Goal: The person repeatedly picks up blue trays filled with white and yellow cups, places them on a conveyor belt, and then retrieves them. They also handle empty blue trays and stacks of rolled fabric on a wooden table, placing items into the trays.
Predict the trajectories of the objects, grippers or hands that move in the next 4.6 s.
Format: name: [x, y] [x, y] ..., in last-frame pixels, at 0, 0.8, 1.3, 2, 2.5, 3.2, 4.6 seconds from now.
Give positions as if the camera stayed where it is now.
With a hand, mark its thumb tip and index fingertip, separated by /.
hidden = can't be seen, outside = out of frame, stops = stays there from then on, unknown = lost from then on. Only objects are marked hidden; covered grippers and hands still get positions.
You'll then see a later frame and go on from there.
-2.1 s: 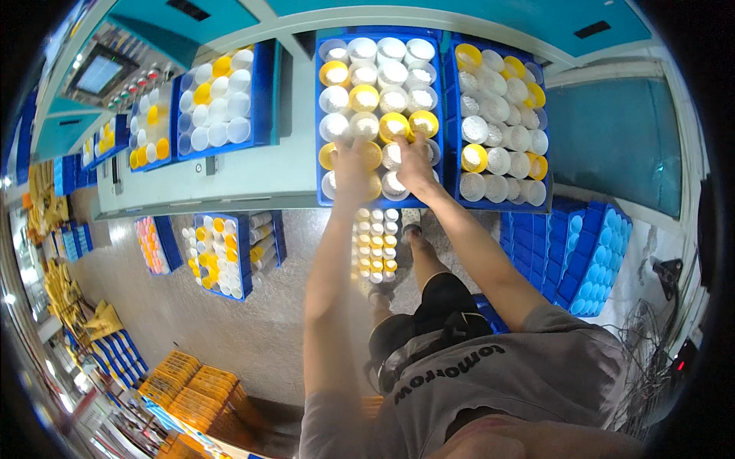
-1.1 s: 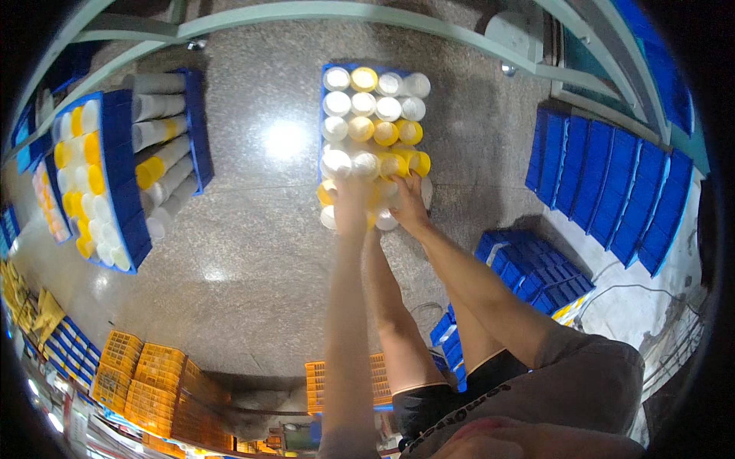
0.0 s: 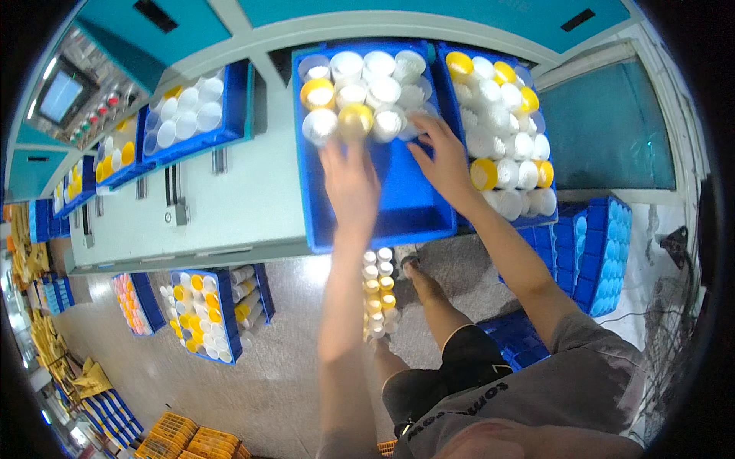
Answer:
bunch of white and yellow cups: [365, 94] [410, 245] [375, 292] [362, 271] [361, 277] stops
bunch of white and yellow cups: [512, 172] [512, 172] [512, 172] [512, 172] [512, 172] [532, 187] [366, 324]
left hand: [360, 159]/[361, 129] [417, 282]/[412, 253] [368, 296]/[365, 284] [369, 273]/[352, 262] [486, 254]/[484, 234] [538, 192]/[535, 168] [365, 334]/[355, 314]
right hand: [415, 149]/[415, 121] [477, 274]/[480, 226] [391, 303]/[389, 280] [380, 283]/[379, 262] [515, 241]/[518, 227] [556, 206]/[565, 172] [382, 334]/[377, 317]

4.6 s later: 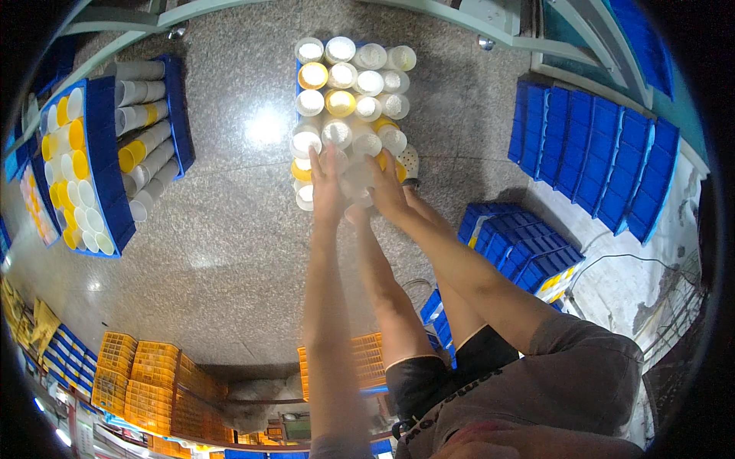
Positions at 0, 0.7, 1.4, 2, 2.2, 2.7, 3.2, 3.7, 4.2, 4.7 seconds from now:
bunch of white and yellow cups: [350, 164] [366, 158] [366, 158] [366, 158] [366, 158] [366, 158] [366, 158] [366, 158] [366, 158] hidden
bunch of white and yellow cups: hidden hidden hidden [678, 180] [513, 116] [360, 76] [349, 69] [349, 69] [349, 69] hidden
blue plastic tray: hidden hidden hidden hidden hidden hidden hidden hidden [260, 326] [327, 444]

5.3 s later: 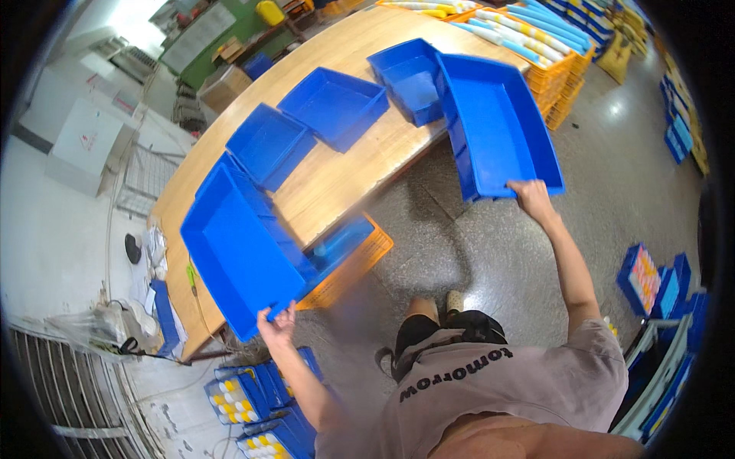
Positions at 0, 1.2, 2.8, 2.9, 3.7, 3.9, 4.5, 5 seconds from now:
blue plastic tray: [241, 252] [216, 191] [221, 199] [221, 199] [221, 199] [221, 199] hidden hidden
blue plastic tray: [497, 124] [414, 59] [437, 59] stops
green air blow gun: [191, 275] [191, 275] [191, 275] [191, 275] [191, 275] [199, 266] [172, 285] [258, 413]
blue tray of white and yellow cups: [233, 399] [233, 399] [233, 399] [233, 399] [233, 399] [233, 399] [236, 403] [302, 421]
left hand: [266, 307]/[269, 300] [213, 221]/[228, 233] [314, 271]/[310, 280] [358, 300]/[355, 308] [316, 393]/[318, 393] [298, 392]/[303, 391] [263, 400]/[267, 396] [343, 424]/[353, 424]
right hand: [518, 190]/[510, 187] [433, 90]/[431, 82] [394, 129]/[386, 114] [381, 166]/[371, 153] [206, 292]/[202, 283] [206, 274]/[204, 272] [178, 291]/[183, 291] [258, 403]/[257, 403]

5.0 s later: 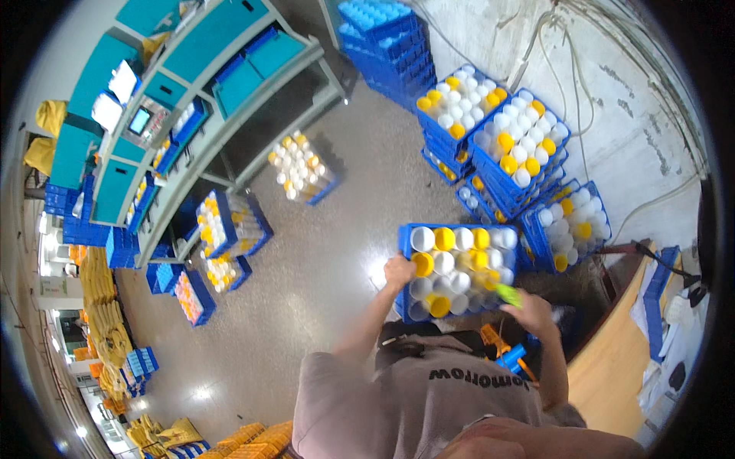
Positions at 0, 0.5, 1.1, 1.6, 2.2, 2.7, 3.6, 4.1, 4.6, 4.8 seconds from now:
green air blow gun: [508, 295] [448, 300] [491, 259] [421, 288] [356, 243] [377, 150] [307, 105] [286, 60] [312, 74] [322, 89]
blue tray of white and yellow cups: [457, 271] [400, 277] [415, 284] [398, 283] [328, 225] [319, 193] [285, 127] [275, 113] [247, 110] [237, 105]
left hand: [410, 263]/[403, 260] [365, 295]/[355, 291] [369, 310]/[360, 309] [368, 299]/[347, 291] [306, 256]/[300, 259] [292, 241]/[293, 246] [265, 162]/[267, 169] [252, 145]/[253, 150] [239, 135]/[244, 135] [228, 121]/[237, 121]
right hand: [508, 309]/[517, 295] [447, 309]/[465, 301] [486, 267]/[504, 270] [425, 299]/[439, 283] [362, 255]/[382, 247] [379, 162]/[400, 164] [309, 115]/[331, 113] [287, 69]/[303, 63] [311, 83]/[326, 78] [319, 98]/[336, 97]

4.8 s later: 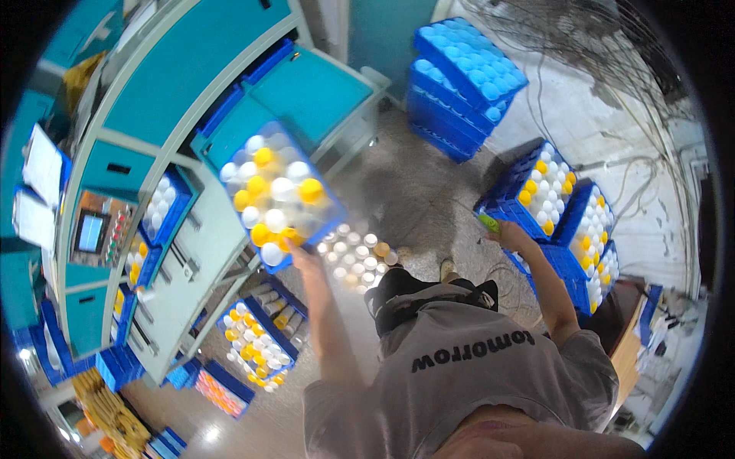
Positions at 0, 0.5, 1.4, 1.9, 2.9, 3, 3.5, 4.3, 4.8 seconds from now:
green air blow gun: [489, 224] [528, 307] [569, 342] [556, 329] [582, 313] [583, 317] [575, 344] [558, 376] [562, 343]
blue tray of white and yellow cups: [279, 197] [245, 152] stops
blue tray of white and yellow cups: [590, 229] [590, 229] [591, 235] [536, 307] [535, 344] [538, 348] [538, 356] [518, 368] [514, 373]
left hand: [284, 238]/[289, 228] [390, 193]/[392, 198] [565, 264]/[562, 255] [502, 326]/[489, 324] [499, 376]/[491, 379] [505, 378]/[496, 380] [510, 382]/[501, 383] [495, 392]/[487, 395] [496, 402]/[490, 403]
right hand: [484, 237]/[495, 230] [521, 317]/[529, 324] [567, 342]/[564, 344] [557, 338]/[558, 326] [580, 323]/[584, 317] [582, 325]/[585, 320] [575, 352]/[577, 344] [561, 381]/[564, 369] [562, 351]/[566, 338]

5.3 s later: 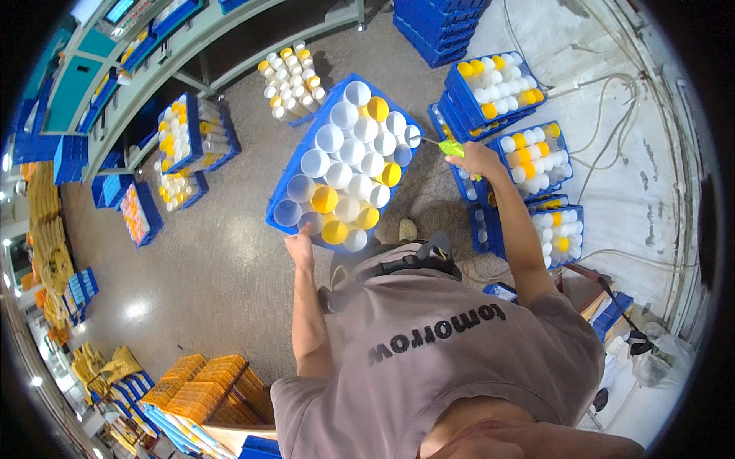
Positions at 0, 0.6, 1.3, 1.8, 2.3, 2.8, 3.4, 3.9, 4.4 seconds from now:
green air blow gun: [452, 149] [374, 133] [354, 36] outside outside outside [401, 11] [359, 42] [321, 55]
blue tray of white and yellow cups: [345, 165] [311, 123] [295, 39] [300, 21] [293, 14] outside outside stops
left hand: [308, 223]/[307, 221] [274, 171]/[275, 172] [271, 68]/[271, 76] [273, 41]/[271, 50] [249, 36]/[250, 39] [291, 3]/[289, 3] outside/[293, 3] [159, 26]/[145, 29] [141, 26]/[131, 28]
right hand: [446, 158]/[467, 165] [371, 146]/[397, 144] [351, 42]/[369, 37] outside outside outside [396, 13]/[406, 19] [353, 48]/[359, 49] [309, 62]/[322, 60]

